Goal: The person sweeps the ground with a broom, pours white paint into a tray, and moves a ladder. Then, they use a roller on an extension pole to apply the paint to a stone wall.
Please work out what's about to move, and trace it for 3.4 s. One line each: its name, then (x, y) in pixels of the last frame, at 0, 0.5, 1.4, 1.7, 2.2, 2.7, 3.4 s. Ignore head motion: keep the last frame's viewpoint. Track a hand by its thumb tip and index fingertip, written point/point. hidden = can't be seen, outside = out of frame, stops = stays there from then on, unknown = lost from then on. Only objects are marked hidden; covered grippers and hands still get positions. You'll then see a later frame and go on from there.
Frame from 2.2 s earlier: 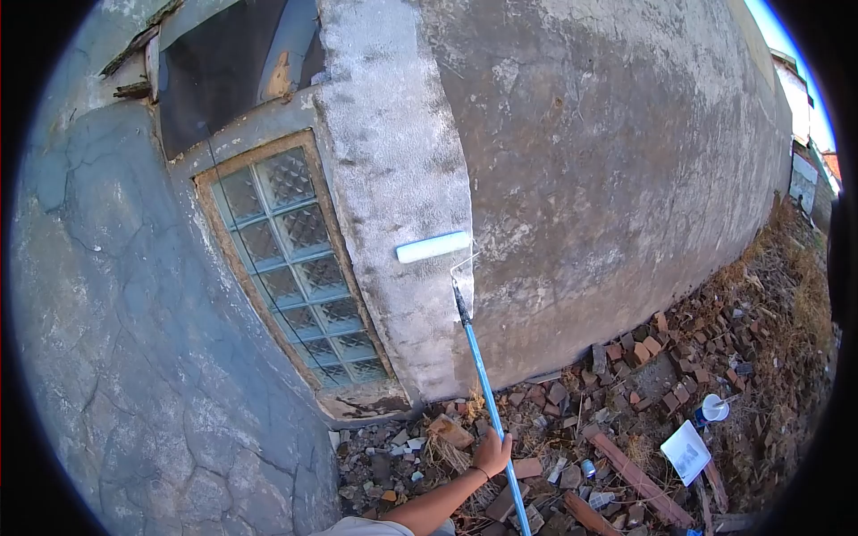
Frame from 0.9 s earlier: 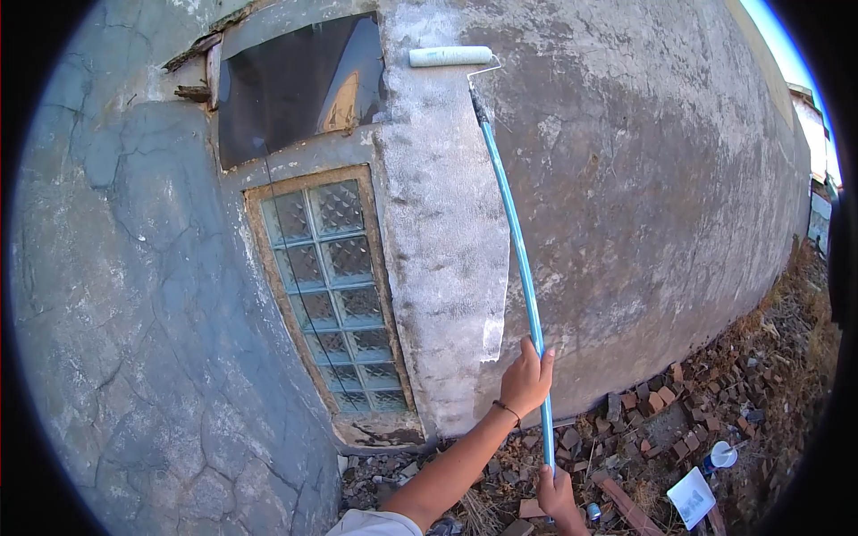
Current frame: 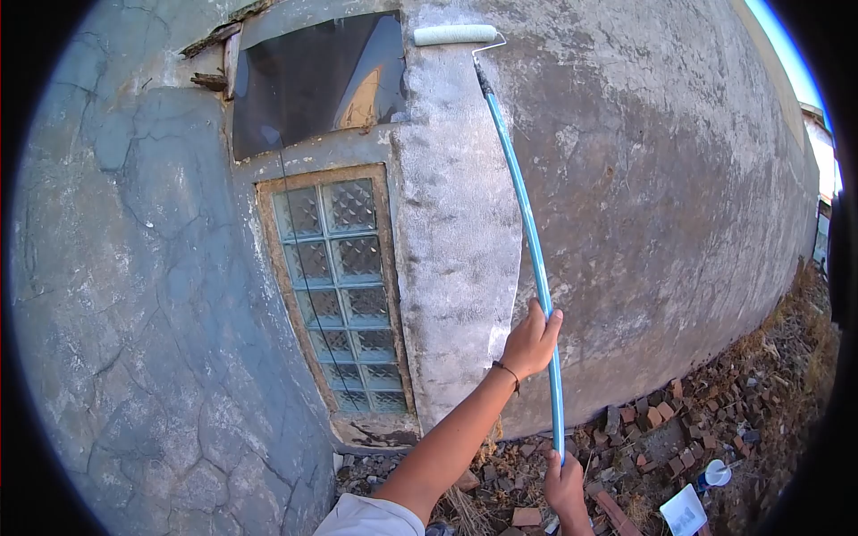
paint roller on blue extension pole: (532, 241) (525, 211) (492, 359) (488, 356) (474, 318) (470, 366) (459, 356)
left hand: (557, 313)/(548, 312) (545, 251)/(534, 258) (501, 437)/(512, 444) (496, 420)/(503, 433) (479, 366)/(487, 382) (477, 426)/(485, 441) (460, 374)/(468, 387)
right hand: (554, 452)/(552, 468) (550, 407)/(551, 424) outside outside (493, 530)/outside outside outside

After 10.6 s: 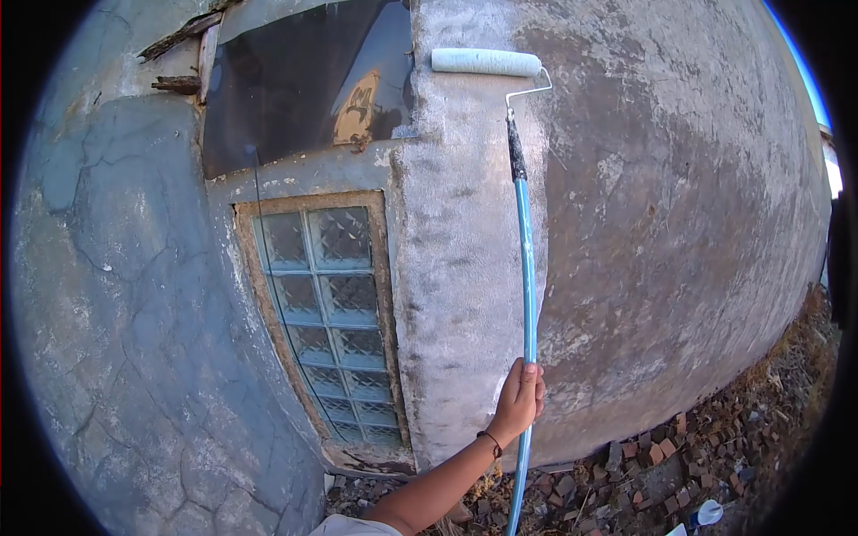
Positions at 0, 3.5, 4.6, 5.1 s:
paint roller on blue extension pole: hidden (405, 471) (414, 453) (430, 411)

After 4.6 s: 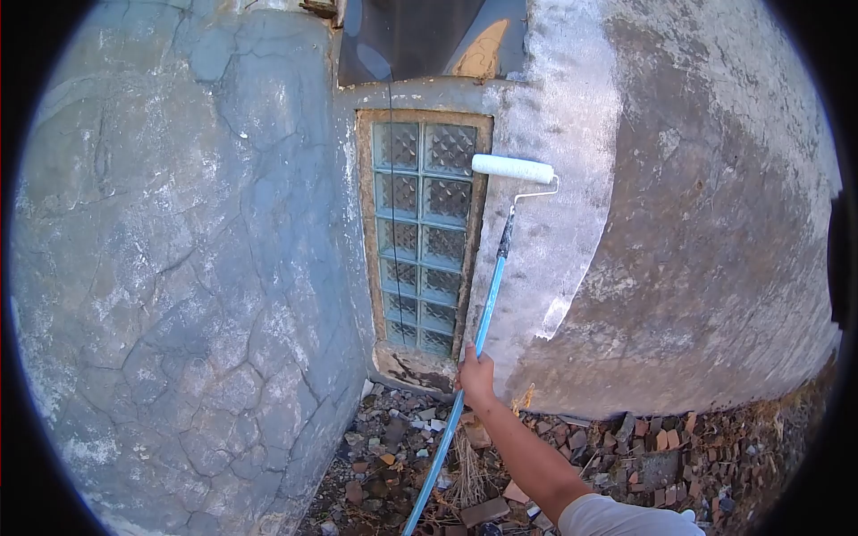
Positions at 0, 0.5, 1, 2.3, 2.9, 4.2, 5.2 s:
paint roller on blue extension pole: (485, 319) (515, 268) (499, 324) (514, 333) (510, 352) (491, 351) (483, 327)
left hand: (405, 535)/outside (435, 502)/(435, 516) outside outside outside outside (392, 535)/outside
right hand: (472, 338)/(466, 354) (503, 277)/(499, 297) (490, 333)/(485, 351) (507, 349)/(503, 368) (500, 372)/(496, 389) (476, 374)/(472, 390) (469, 344)/(463, 361)

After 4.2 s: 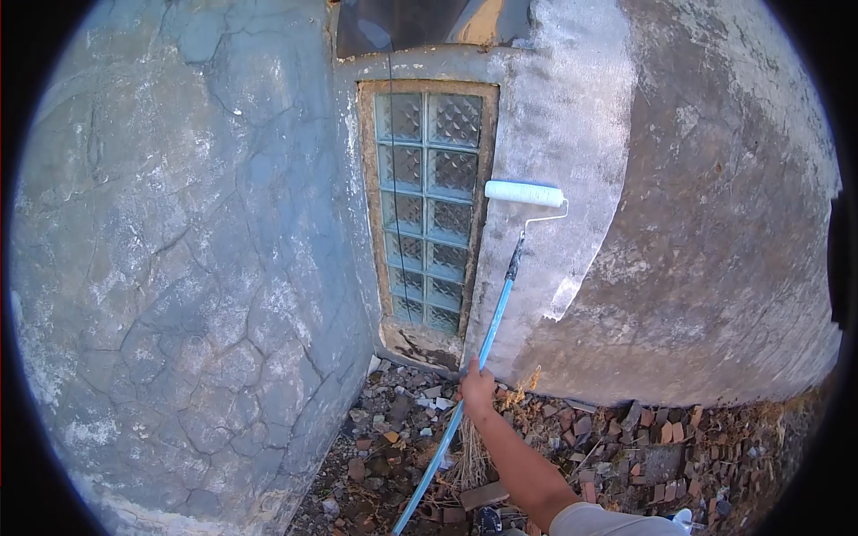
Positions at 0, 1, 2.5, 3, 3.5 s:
paint roller on blue extension pole: (492, 332) (483, 306) (485, 341) (476, 371) (468, 397)
left hand: (393, 532)/(391, 528) (380, 520)/(381, 535) outside unknown
right hand: (474, 356)/(469, 373) (467, 324)/(460, 343) (469, 366)/(464, 382) unknown

